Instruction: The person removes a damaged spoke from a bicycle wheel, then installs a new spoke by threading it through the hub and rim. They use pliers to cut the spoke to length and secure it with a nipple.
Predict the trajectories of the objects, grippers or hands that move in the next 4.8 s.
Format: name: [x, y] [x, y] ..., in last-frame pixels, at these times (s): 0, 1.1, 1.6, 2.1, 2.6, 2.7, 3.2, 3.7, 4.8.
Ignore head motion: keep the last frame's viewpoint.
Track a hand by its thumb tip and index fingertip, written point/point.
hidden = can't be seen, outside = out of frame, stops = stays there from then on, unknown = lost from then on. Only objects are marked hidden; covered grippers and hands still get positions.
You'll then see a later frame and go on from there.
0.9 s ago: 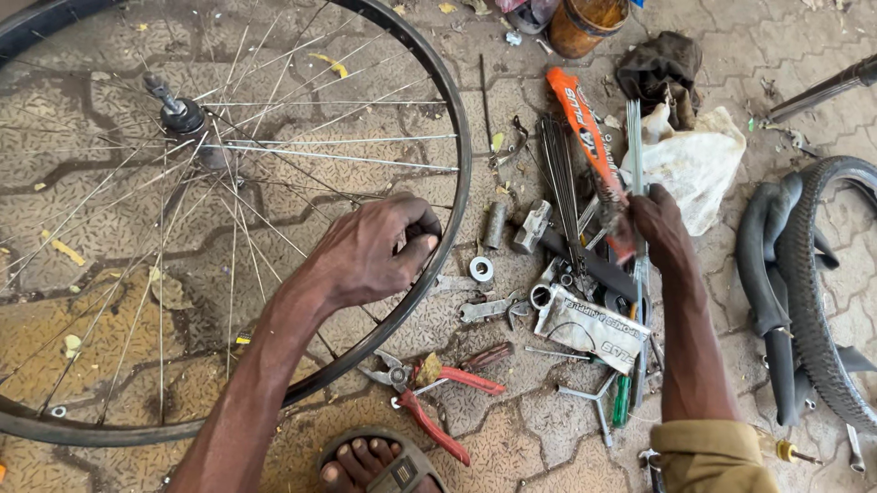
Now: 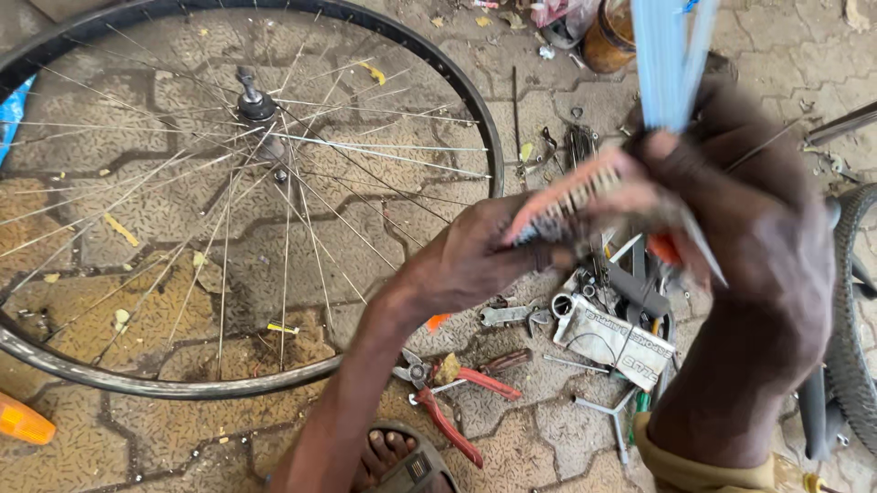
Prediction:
black-rimmed bicycle wheel: [254, 185] [254, 185] [254, 185] [254, 185] [254, 185] [254, 185] [254, 185] [254, 185] [282, 176]
orange plastic spoke packet: [589, 199] [540, 181] [536, 169] [553, 154] [562, 155] [556, 155] [554, 155] [501, 187] [639, 161]
bundle of silver spokes: [667, 96] [647, 130] [721, 172] [743, 192] [757, 130] [750, 128] [573, 178] [532, 209] hidden
left hand: [563, 244]/[573, 227] [501, 256]/[493, 214] [501, 231]/[490, 204] [517, 225]/[512, 232] [533, 233]/[529, 241] [529, 236]/[525, 245] [509, 234]/[502, 252] [476, 216]/[474, 236] [112, 269]/[93, 275]
right hand: [666, 145]/[642, 120] [585, 152]/[597, 145] [708, 181]/[723, 154] outside [844, 88]/[866, 54] [801, 81]/[834, 55] [721, 143]/[799, 80] [524, 256]/[580, 153] [467, 274]/[430, 242]

